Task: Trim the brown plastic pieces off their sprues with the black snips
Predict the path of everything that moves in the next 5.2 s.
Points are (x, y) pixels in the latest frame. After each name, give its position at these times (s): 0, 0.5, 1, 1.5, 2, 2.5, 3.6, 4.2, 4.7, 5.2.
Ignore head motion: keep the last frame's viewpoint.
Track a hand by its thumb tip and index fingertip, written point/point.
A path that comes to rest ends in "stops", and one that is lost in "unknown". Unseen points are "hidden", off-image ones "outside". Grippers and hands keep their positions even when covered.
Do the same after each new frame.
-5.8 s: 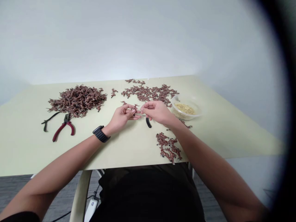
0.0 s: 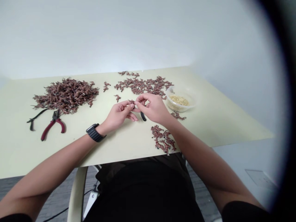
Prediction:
small brown plastic piece: (132, 103) (132, 103) (132, 103) (132, 102) (133, 103) (137, 102) (141, 99) (141, 100) (140, 103) (140, 102)
left hand: (136, 104)/(137, 107) (137, 106)/(138, 108) (138, 106)/(138, 108) (137, 106)/(140, 109) (136, 109)/(139, 109) (143, 107)/(144, 108) (149, 103)/(145, 105) (145, 103)/(142, 110) (142, 105)/(138, 111) (144, 105)/(140, 113)
right hand: (137, 104)/(137, 105) (137, 104)/(137, 106) (137, 104)/(137, 106) (137, 104)/(137, 107) (135, 104)/(136, 107) (140, 102)/(140, 104) (141, 98)/(144, 100) (143, 100)/(142, 102) (144, 105)/(143, 109) (144, 105)/(145, 109)

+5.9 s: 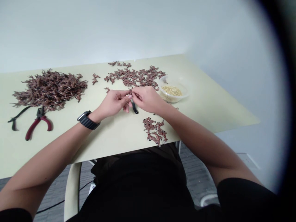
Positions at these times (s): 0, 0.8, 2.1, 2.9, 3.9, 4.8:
black-handled snips: (135, 106) (135, 106) (135, 106) (135, 106) (135, 106) (135, 90)
small brown plastic piece: (131, 93) (131, 93) (131, 95) (132, 94) (130, 96) (122, 94)
left hand: (135, 97)/(133, 102) (133, 99)/(135, 101) (134, 100)/(133, 106) (126, 101)/(135, 93) (133, 100)/(132, 107) (128, 95)/(120, 106)
right hand: (134, 95)/(138, 100) (134, 95)/(139, 100) (134, 96)/(140, 102) (134, 97)/(139, 99) (135, 97)/(141, 101) (144, 84)/(145, 92)

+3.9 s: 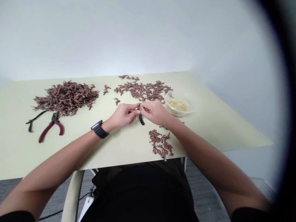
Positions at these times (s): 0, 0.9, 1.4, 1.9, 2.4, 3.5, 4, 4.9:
black-handled snips: (141, 118) (143, 102) (139, 100) (139, 103) (144, 100) (142, 105) (143, 104) (140, 104)
small brown plastic piece: (138, 107) (131, 105) (133, 106) (134, 106) (132, 102) (131, 97) (130, 101) (130, 98)
left hand: (141, 112)/(139, 118) (137, 107)/(128, 116) (138, 107)/(133, 115) (140, 107)/(131, 118) (136, 104)/(135, 108) (132, 104)/(134, 100) (131, 100)/(135, 105) (131, 103)/(135, 96)
right hand: (142, 109)/(148, 113) (152, 97)/(152, 105) (135, 114)/(141, 96) (137, 106)/(138, 103) (142, 103)/(144, 101) (141, 102)/(145, 111) (142, 108)/(143, 104) (139, 103)/(144, 110)

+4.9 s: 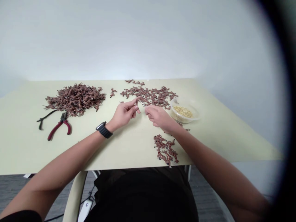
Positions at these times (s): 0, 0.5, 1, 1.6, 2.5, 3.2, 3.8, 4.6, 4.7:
black-handled snips: (147, 109) (151, 106) (150, 107) (152, 105) (151, 107) (151, 105) (149, 108) (145, 108) (146, 109)
left hand: (138, 108)/(142, 100) (138, 105)/(142, 105) (139, 105)/(142, 106) (139, 104)/(142, 104) (138, 104)/(140, 106) (135, 108)/(134, 108) (137, 112)/(135, 111) (139, 106)/(140, 104) (138, 105)/(140, 102)
right hand: (145, 107)/(150, 115) (148, 109)/(151, 108) (147, 110)/(152, 111) (148, 108)/(152, 108) (149, 111)/(151, 109) (149, 109)/(151, 107) (147, 112)/(148, 107) (145, 109)/(150, 116) (146, 108)/(150, 115)

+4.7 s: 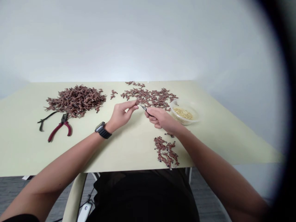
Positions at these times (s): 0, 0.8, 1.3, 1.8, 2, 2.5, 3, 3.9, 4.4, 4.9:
black-handled snips: (147, 110) (148, 109) (150, 106) (149, 109) (149, 109) (152, 107) (149, 109) (151, 105) (152, 107) (151, 111)
small brown plastic piece: (137, 102) (139, 102) (138, 100) (139, 105) (139, 105) (137, 102) (139, 108) (107, 89) hidden hidden
left hand: (139, 107)/(141, 104) (141, 106)/(143, 103) (137, 104)/(140, 101) (139, 106)/(143, 108) (140, 107)/(143, 110) (137, 105)/(140, 101) (139, 106)/(142, 112) (110, 92)/(108, 89) (98, 87)/(97, 82) (118, 97)/(115, 96)
right hand: (147, 110)/(150, 117) (145, 112)/(149, 114) (148, 109)/(150, 113) (148, 113)/(148, 108) (148, 113)/(149, 111) (149, 110)/(152, 111) (148, 113)/(149, 111) (151, 107)/(153, 112) stops

